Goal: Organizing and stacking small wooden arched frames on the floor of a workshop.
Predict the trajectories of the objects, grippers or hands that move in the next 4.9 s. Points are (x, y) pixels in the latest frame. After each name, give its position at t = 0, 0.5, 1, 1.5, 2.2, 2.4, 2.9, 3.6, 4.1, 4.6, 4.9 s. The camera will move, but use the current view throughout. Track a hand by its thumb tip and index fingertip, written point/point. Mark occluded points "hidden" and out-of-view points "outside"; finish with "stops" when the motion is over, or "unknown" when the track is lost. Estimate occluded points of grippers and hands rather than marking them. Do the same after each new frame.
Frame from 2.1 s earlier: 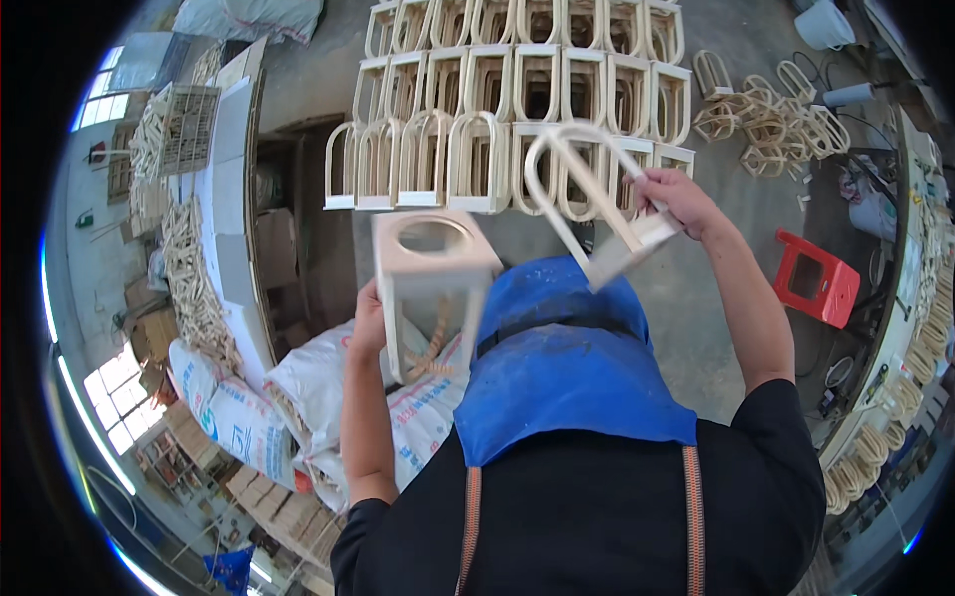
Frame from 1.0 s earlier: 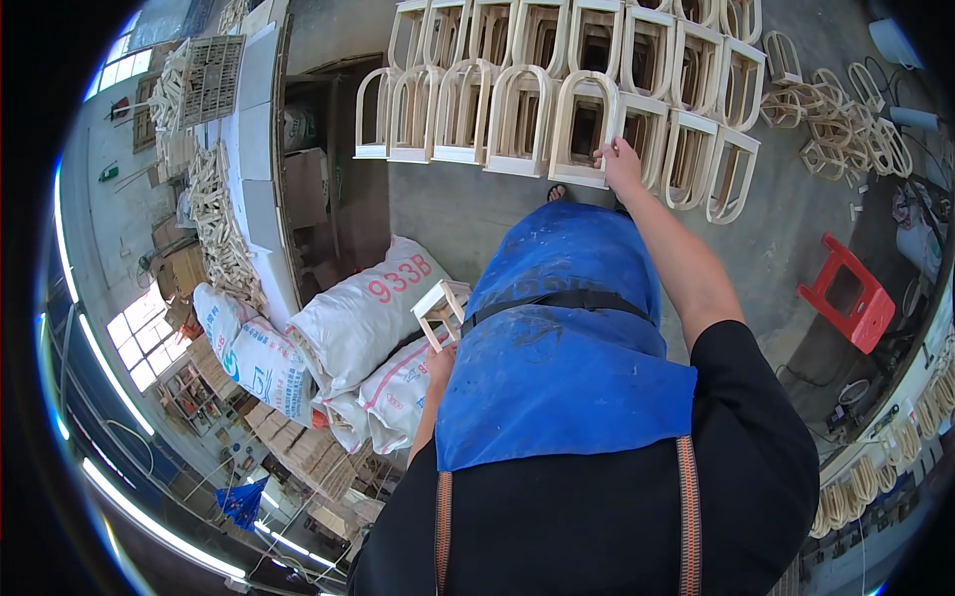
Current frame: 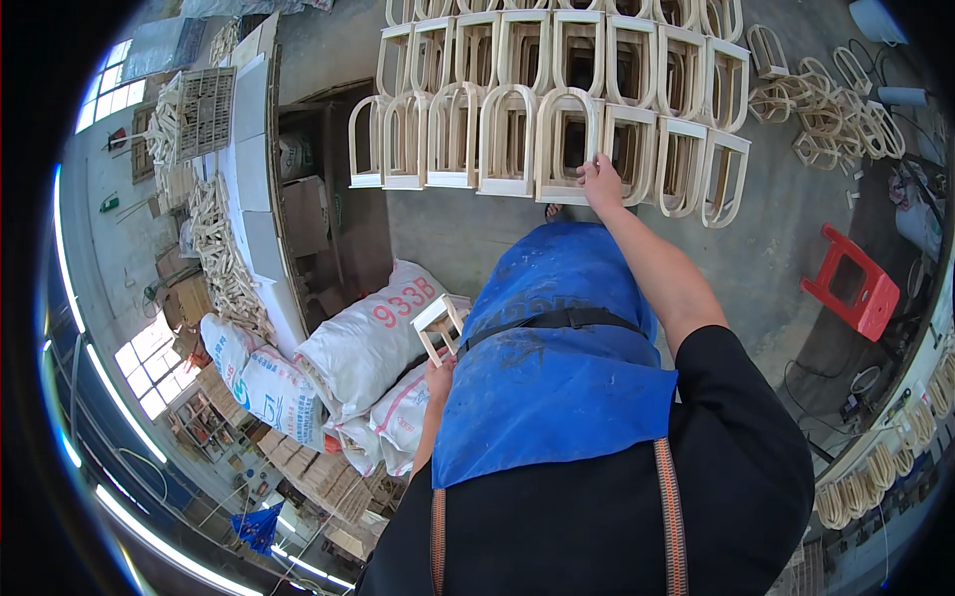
arched wooden frame: (440, 329) (442, 324) (439, 327) (433, 311) (635, 198) (671, 195) (683, 173) (634, 157) (634, 157) (632, 156) (625, 159)
left hand: (449, 364)/(443, 345) (447, 361)/(443, 343) (447, 362)/(443, 345) (431, 347)/(428, 327) (583, 196)/(594, 190) (641, 190)/(654, 185) (578, 215)/(581, 171) unknown
right hand: (588, 164)/(588, 161) (591, 167)/(593, 160) (590, 169)/(592, 161) (598, 172)/(607, 167) (708, 196)/(680, 202) (711, 241)/(699, 235) (691, 219)/(693, 218) (647, 195)/(651, 199) stops

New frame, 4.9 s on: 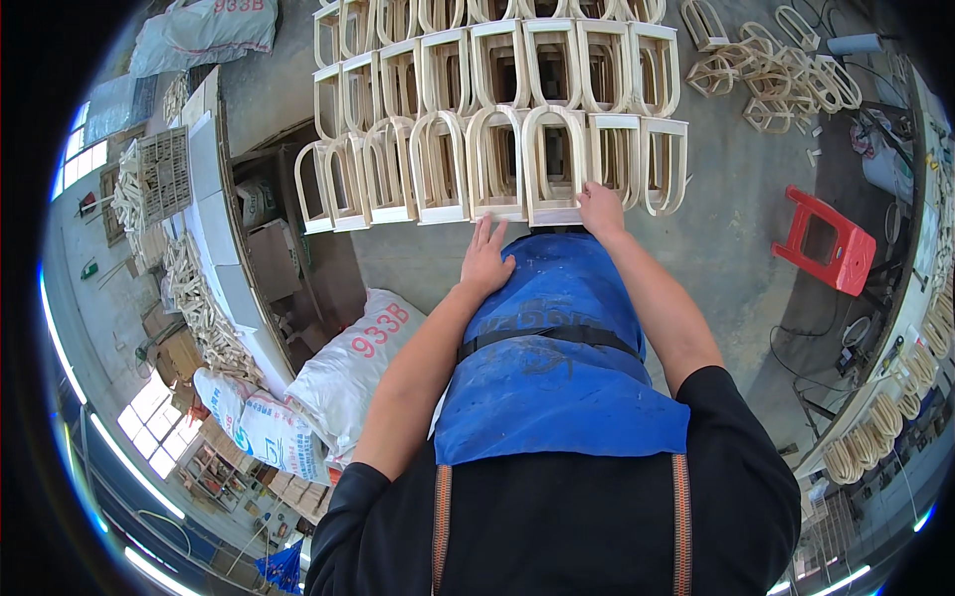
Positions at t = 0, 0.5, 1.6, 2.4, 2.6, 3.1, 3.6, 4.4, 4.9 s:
arched wooden frame: hidden hidden hidden hidden hidden (843, 84) (843, 84) (836, 88) (834, 114)
left hand: (508, 258)/(502, 222) (507, 259)/(502, 223) (527, 234)/(536, 201) (541, 242)/(550, 204) (583, 259)/(592, 227) (735, 238)/(732, 230) (770, 150)/(762, 147) (779, 290)/(769, 295) (839, 175)/(829, 173)
right hand: (582, 198)/(585, 197) (584, 200)/(586, 200) (581, 202)/(586, 202) (634, 233)/(639, 230) (689, 272)/(687, 273) (763, 322)/(759, 322) (824, 187)/(826, 189) (821, 105)/(822, 103) (819, 122)/(817, 125)

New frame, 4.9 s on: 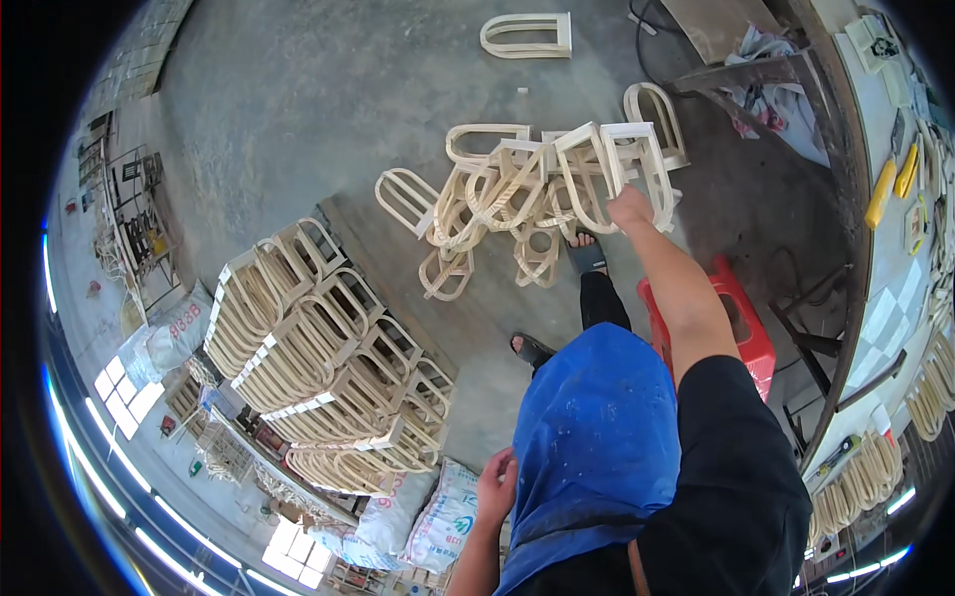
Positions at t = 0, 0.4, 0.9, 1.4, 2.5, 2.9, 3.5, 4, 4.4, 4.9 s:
arched wooden frame: (657, 124) (657, 124) (657, 124) (655, 129) (594, 309) (436, 482) (384, 468) (385, 458) stops
arched wooden frame: (639, 176) (669, 264) (520, 326) (479, 431) (526, 529) (550, 528) (508, 548) (466, 549) stops
arched wooden frame: (586, 179) (604, 277) (533, 386) (426, 438) (525, 553) (557, 549) (514, 569) (470, 567) stops
left hand: (510, 463)/(510, 452) (590, 379)/(591, 346) (533, 380)/(518, 372) (454, 448)/(456, 455) (532, 530)/(539, 525) (554, 528)/(558, 523) (519, 551)/(523, 547) (478, 552)/(482, 548) (468, 551)/(474, 547) (476, 548)/(481, 544)
right hand: (616, 210)/(622, 209) (657, 324)/(663, 314) (574, 290)/(566, 268) (649, 165)/(656, 162) (616, 345)/(613, 339) (462, 491)/(464, 486) (403, 473)/(407, 475) (408, 467)/(411, 468) stops

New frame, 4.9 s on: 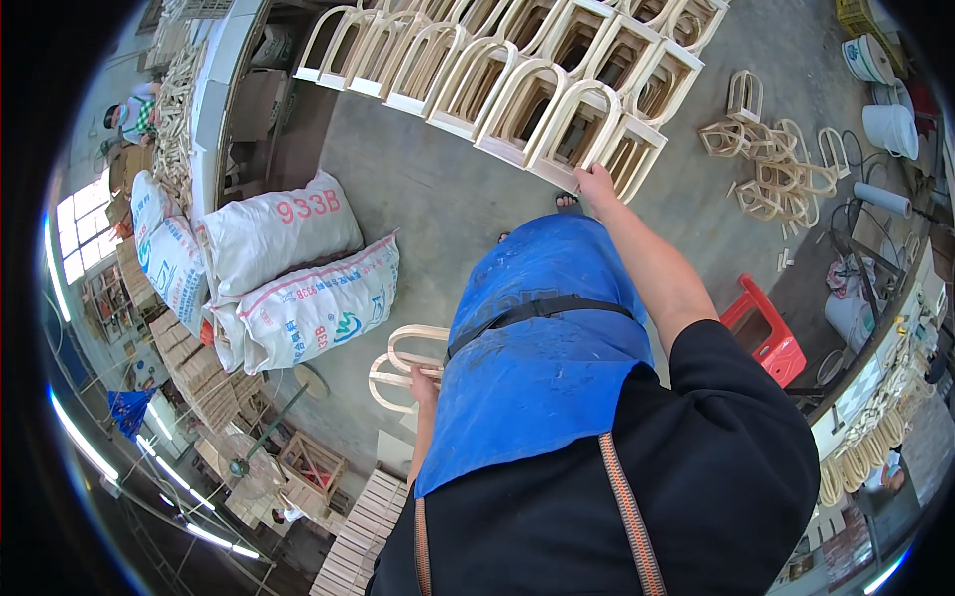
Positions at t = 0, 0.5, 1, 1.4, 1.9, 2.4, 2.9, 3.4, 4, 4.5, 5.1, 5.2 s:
arched wooden frame: (422, 349) (416, 342) (416, 341) (400, 285) (453, 237) (648, 218) (638, 169) (625, 160) (616, 158) stops
arched wooden frame: (400, 383) (392, 376) (390, 375) (349, 315) (382, 258) (439, 262) (423, 310) (430, 318) (428, 325) (426, 315) stops
left hand: (414, 365)/(425, 364) (409, 359)/(420, 360) (406, 357)/(418, 358) (380, 306)/(389, 309) (403, 245)/(423, 245) (429, 245)/(444, 248) (418, 301)/(425, 302) (427, 312)/(432, 313) stops
right hand: (579, 167)/(576, 172) (578, 173)/(582, 177) (585, 173)/(591, 174) (518, 228)/(515, 214) (516, 267)/(515, 257) (648, 283)/(645, 281) (647, 213)/(640, 220) (637, 201)/(632, 211) (625, 198)/(622, 208) stops

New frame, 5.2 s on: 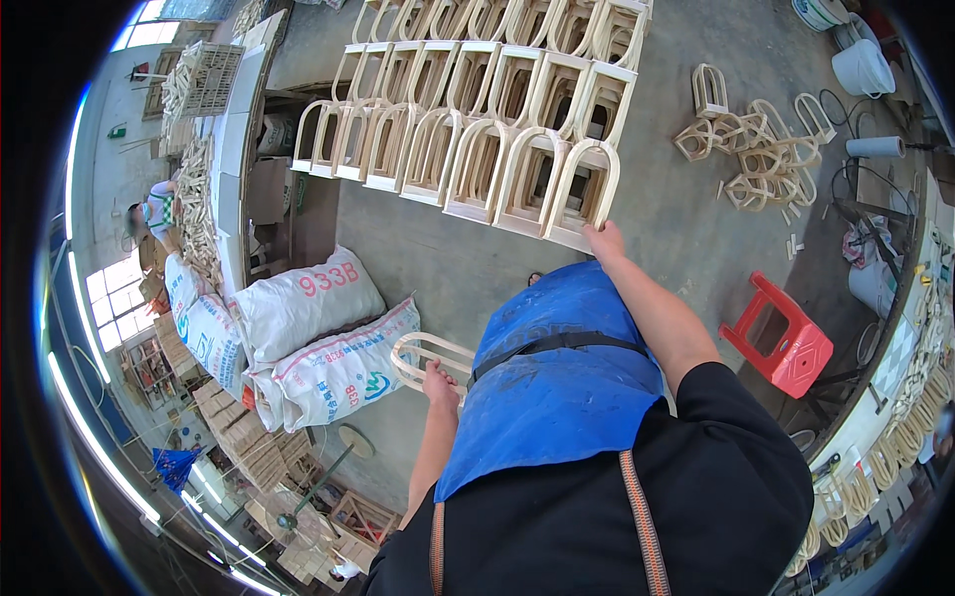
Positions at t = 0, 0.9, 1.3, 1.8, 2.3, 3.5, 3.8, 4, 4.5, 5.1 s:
arched wooden frame: (433, 365) (389, 324) (354, 282) (303, 228) (302, 85) (345, 68) (347, 71) (348, 72) (338, 70) (332, 70)
left hand: (431, 362)/(437, 363) (370, 328)/(381, 327) (322, 288)/(335, 289) (266, 237)/(278, 239) (250, 173)/(247, 165) (318, 177)/(325, 169) (318, 177)/(326, 170) (317, 177)/(324, 169) (307, 178)/(309, 178) (341, 182)/(351, 167)
right hand: (587, 228)/(595, 233) (581, 223)/(584, 214) (411, 302)/(408, 286) (329, 264)/(331, 253) (301, 115)/(309, 118) (343, 84)/(349, 93) (346, 88)/(351, 98) (347, 89)/(354, 97) (339, 98)/(344, 107) (453, 355)/(452, 350)

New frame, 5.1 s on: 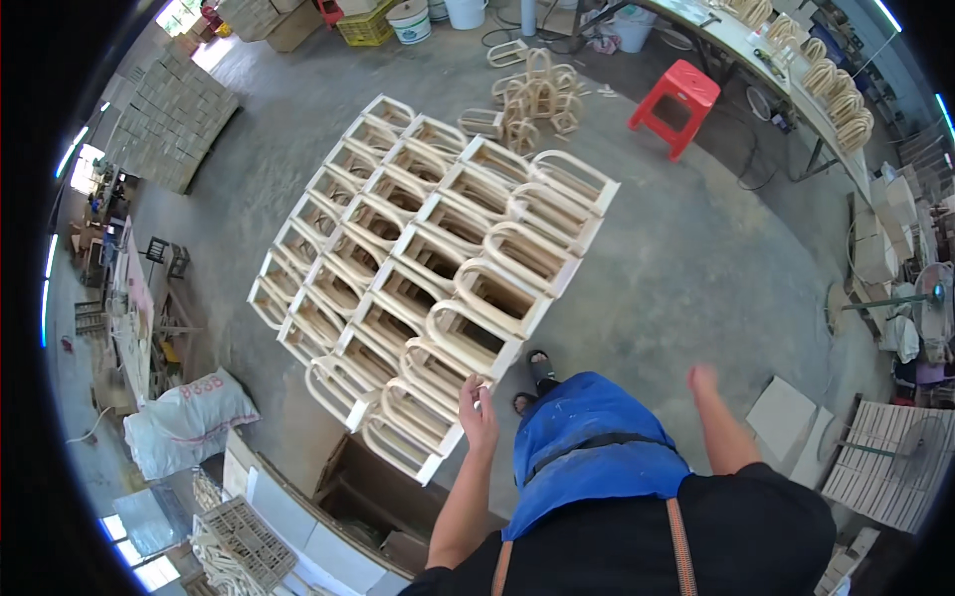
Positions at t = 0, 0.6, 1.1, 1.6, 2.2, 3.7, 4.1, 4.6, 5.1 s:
bunch of arched wooden frames: (548, 92) (548, 92) (548, 92) (548, 92) (548, 92) (580, 39) (584, 13) (574, 20) (549, 23)
left hand: (484, 393)/(474, 377) (688, 256)/(685, 259) (683, 165)/(682, 174) (620, 113)/(628, 121) (640, 103)/(652, 111) (611, 70)/(608, 76) (590, 9)/(591, 22) (562, 34)/(570, 29) (541, 21)/(545, 24)
right hand: (687, 353)/(682, 357) (728, 318)/(724, 324) (739, 195)/(736, 200) (728, 154)/(732, 161) (567, 75)/(573, 87) (589, 43)/(584, 46) (596, 21)/(586, 26) (585, 29)/(578, 33) (565, 31)/(558, 34)

